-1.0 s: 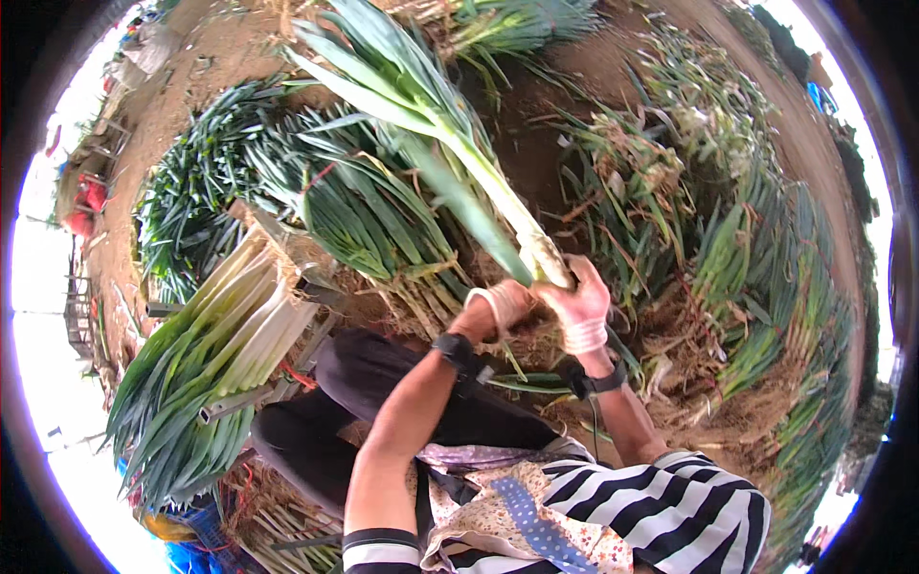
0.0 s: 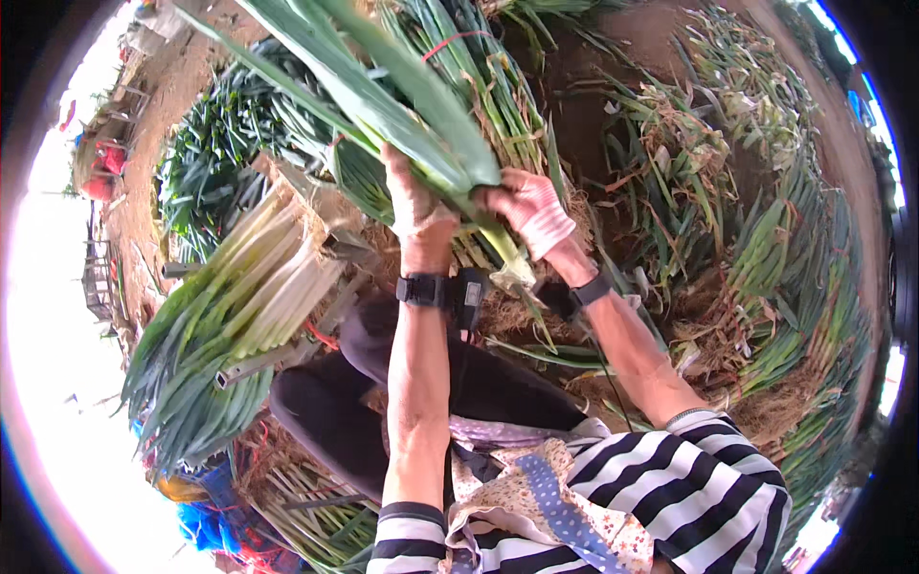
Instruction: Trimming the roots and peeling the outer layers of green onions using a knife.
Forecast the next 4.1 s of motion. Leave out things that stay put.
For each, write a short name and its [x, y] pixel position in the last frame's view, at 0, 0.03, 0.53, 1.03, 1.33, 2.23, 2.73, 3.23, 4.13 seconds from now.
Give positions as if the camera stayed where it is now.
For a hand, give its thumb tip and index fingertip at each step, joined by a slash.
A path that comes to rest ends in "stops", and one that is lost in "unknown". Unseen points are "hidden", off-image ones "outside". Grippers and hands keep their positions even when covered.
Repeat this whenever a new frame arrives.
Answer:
large green onion with white stalk: [438, 165] [424, 169] [373, 175] [430, 170] [410, 171] [425, 170] [404, 173] [390, 186] [403, 195]
left hand: [378, 152]/[417, 136] [370, 157]/[416, 146] [319, 165]/[353, 143] [420, 146]/[404, 129] [386, 141]/[374, 132] [402, 135]/[391, 127] [374, 135]/[369, 132] [314, 168]/[376, 137] [343, 164]/[395, 149]
right hand: [488, 197]/[491, 185] [498, 193]/[496, 185] [633, 290]/[648, 273] [480, 212]/[468, 188] [544, 291]/[541, 280] [481, 224]/[476, 193] [582, 355]/[591, 345] [563, 278]/[564, 246] [484, 252]/[468, 243]

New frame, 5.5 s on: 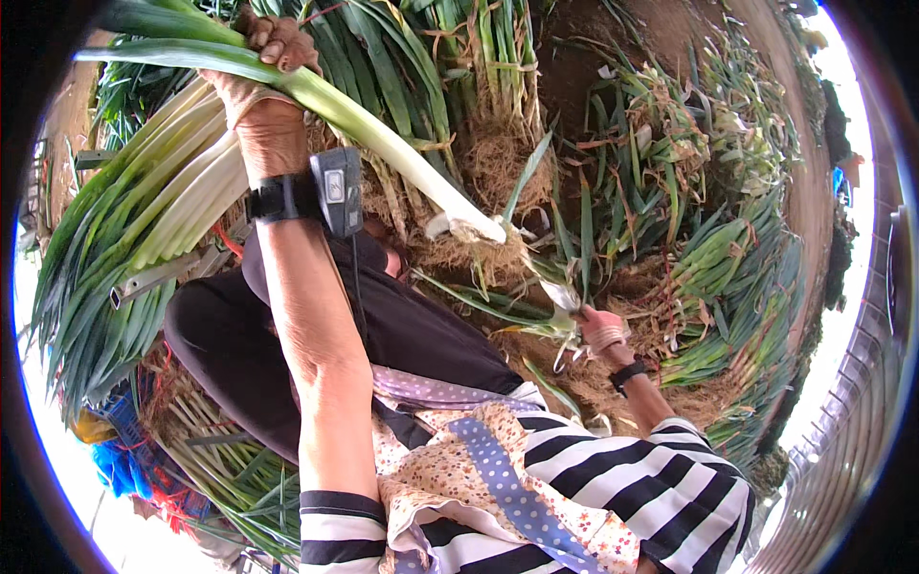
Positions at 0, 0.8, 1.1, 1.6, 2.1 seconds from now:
large green onion with white stalk: [309, 90] [337, 86] [335, 102] [298, 76] [338, 66]
left hand: [205, 26]/[247, 31] [246, 27]/[279, 41] [224, 42]/[274, 45] [227, 45]/[256, 39] [267, 44]/[286, 40]
right hand: [573, 317]/[575, 306] [571, 235]/[511, 259] [581, 280]/[558, 279] [619, 322]/[618, 316] [537, 198]/[547, 160]

